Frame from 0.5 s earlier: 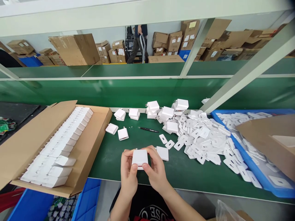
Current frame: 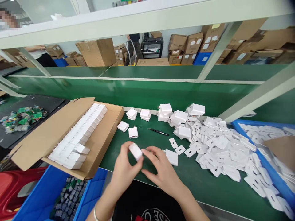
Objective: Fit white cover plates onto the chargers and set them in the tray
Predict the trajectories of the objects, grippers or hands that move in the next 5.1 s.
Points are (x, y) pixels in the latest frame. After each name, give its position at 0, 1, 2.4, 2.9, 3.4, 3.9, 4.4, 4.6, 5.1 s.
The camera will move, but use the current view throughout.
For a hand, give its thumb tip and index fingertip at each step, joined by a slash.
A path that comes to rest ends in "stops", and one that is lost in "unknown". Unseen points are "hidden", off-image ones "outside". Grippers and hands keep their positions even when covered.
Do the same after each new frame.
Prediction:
white charger: (136, 151) (108, 139) (123, 140) (128, 139) (130, 140) (130, 140) (127, 139) (124, 142) (98, 130)
white cover plate: hidden (122, 141) (124, 145) (127, 148) (130, 147) (131, 145) (127, 144) (117, 139) (100, 129)
left hand: (138, 156)/(133, 145) (103, 135)/(108, 131) (119, 141)/(121, 138) (124, 147)/(127, 135) (127, 144)/(132, 141) (127, 141)/(134, 140) (129, 142)/(127, 131) (131, 148)/(126, 137) (101, 130)/(98, 127)
right hand: (146, 167)/(143, 151) (127, 149)/(123, 139) (128, 147)/(127, 135) (128, 148)/(129, 136) (130, 145)/(130, 142) (131, 141)/(131, 141) (126, 147)/(128, 135) (126, 148)/(123, 141) (132, 145)/(128, 137)

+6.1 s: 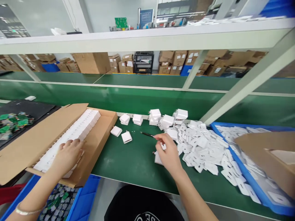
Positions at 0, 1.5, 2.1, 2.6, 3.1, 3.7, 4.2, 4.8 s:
white charger: (126, 137) (138, 167) (144, 166) (145, 158) (140, 155) (135, 161) (130, 162) (83, 146)
white cover plate: hidden (145, 168) (145, 167) (145, 160) (140, 156) (136, 165) (125, 162) hidden
left hand: (81, 147)/(84, 144) (137, 158)/(147, 165) (143, 162)/(151, 159) (140, 155)/(148, 154) (137, 150)/(143, 152) (128, 162)/(139, 158) (123, 161)/(129, 148) (86, 144)/(81, 141)
right hand: (160, 142)/(155, 138) (146, 173)/(143, 163) (147, 161)/(142, 159) (147, 156)/(144, 155) (141, 151)/(142, 157) (136, 162)/(134, 156) (132, 170)/(131, 152) (182, 157)/(180, 153)

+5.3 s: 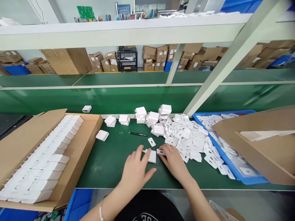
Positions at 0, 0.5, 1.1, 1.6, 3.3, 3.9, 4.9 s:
white charger: (151, 156) (140, 160) (140, 165) (141, 162) (116, 158) (121, 160) (114, 168)
white charger: (87, 109) (87, 109) (87, 109) (87, 109) (135, 96) (130, 140) (133, 141)
white cover plate: (161, 152) (162, 150) (144, 165) (142, 165) (115, 160) (121, 161) hidden
left hand: (152, 166)/(149, 150) (136, 158)/(145, 156) (136, 161)/(145, 162) (138, 164)/(143, 154) (112, 159)/(120, 155) (115, 158)/(125, 156) (111, 164)/(112, 150)
right hand: (160, 152)/(159, 151) (162, 150)/(162, 146) (145, 167)/(139, 158) (144, 158)/(139, 155) (132, 96)/(134, 95) (131, 149)/(126, 143) (132, 167)/(130, 150)

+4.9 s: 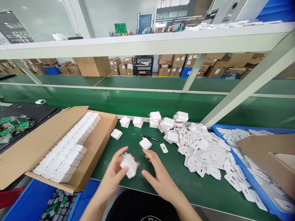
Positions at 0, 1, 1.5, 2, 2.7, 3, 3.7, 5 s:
white charger: (129, 166) (87, 143) stops
white charger: (146, 144) (146, 144) (146, 151) (150, 160) (151, 162) (152, 163) (151, 163) (148, 165)
white cover plate: (164, 148) (164, 153) (165, 153) (150, 162) (150, 164) (151, 168) (150, 166) (148, 167)
left hand: (126, 162)/(127, 148) (140, 154)/(140, 145) (142, 148)/(148, 148) (142, 155)/(151, 157) (146, 160)/(153, 159) (147, 164)/(155, 157) (146, 163)/(153, 156) (145, 162)/(154, 161)
right hand: (145, 168)/(143, 152) (167, 155)/(165, 152) (168, 156)/(166, 152) (156, 168)/(154, 161) (154, 164)/(153, 155) (153, 164)/(150, 158) (151, 161)/(149, 158) (153, 161)/(147, 160)

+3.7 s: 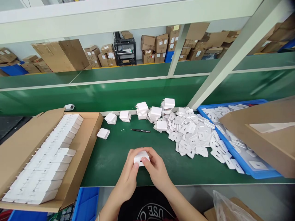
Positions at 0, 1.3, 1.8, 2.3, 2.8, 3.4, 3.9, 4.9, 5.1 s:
white charger: (142, 158) (139, 161) (140, 160) (139, 161) (114, 154) (72, 146) (69, 146) stops
white charger: (69, 107) (69, 107) (69, 107) (69, 107) (69, 107) (69, 107) (146, 101) (141, 153) (141, 151)
white cover plate: (142, 161) (139, 163) (139, 162) (138, 168) hidden hidden hidden hidden hidden
left hand: (136, 160)/(143, 150) (135, 159)/(144, 155) (133, 158)/(144, 155) (126, 159)/(136, 149) (111, 152)/(111, 143) (75, 144)/(69, 142) (94, 159)/(96, 149) (138, 160)/(141, 148) (139, 158)/(142, 148)
right hand: (141, 157)/(139, 154) (143, 156)/(138, 156) (148, 156)/(138, 157) (141, 164)/(138, 155) (136, 157)/(133, 145) (164, 129)/(160, 127) (145, 101)/(147, 98) (153, 154)/(153, 144) (172, 140)/(176, 133)

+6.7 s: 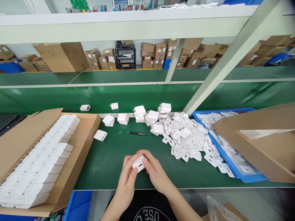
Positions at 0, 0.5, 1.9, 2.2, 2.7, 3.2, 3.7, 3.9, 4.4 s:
white charger: (139, 163) (137, 162) (106, 162) (67, 150) (72, 136) (68, 142) stops
white charger: (114, 106) (114, 106) (114, 106) (114, 106) (140, 93) (136, 99) (133, 146) (132, 150) (137, 147)
white charger: (85, 108) (85, 108) (85, 108) (85, 108) (85, 108) (133, 101) (130, 149) (130, 152) (139, 152)
left hand: (135, 164)/(140, 154) (134, 162)/(140, 155) (102, 161)/(108, 152) (69, 150)/(67, 143) (75, 136)/(74, 135) (69, 141)/(67, 136) (113, 170)/(117, 158) (128, 166)/(131, 153) (138, 155)/(141, 147)
right hand: (142, 157)/(137, 155) (140, 159)/(136, 156) (167, 102)/(159, 99) (163, 101)/(157, 98) (153, 101)/(151, 98) (147, 106)/(147, 102) (138, 152)/(136, 144) (133, 158)/(134, 145) (177, 138)/(176, 132)

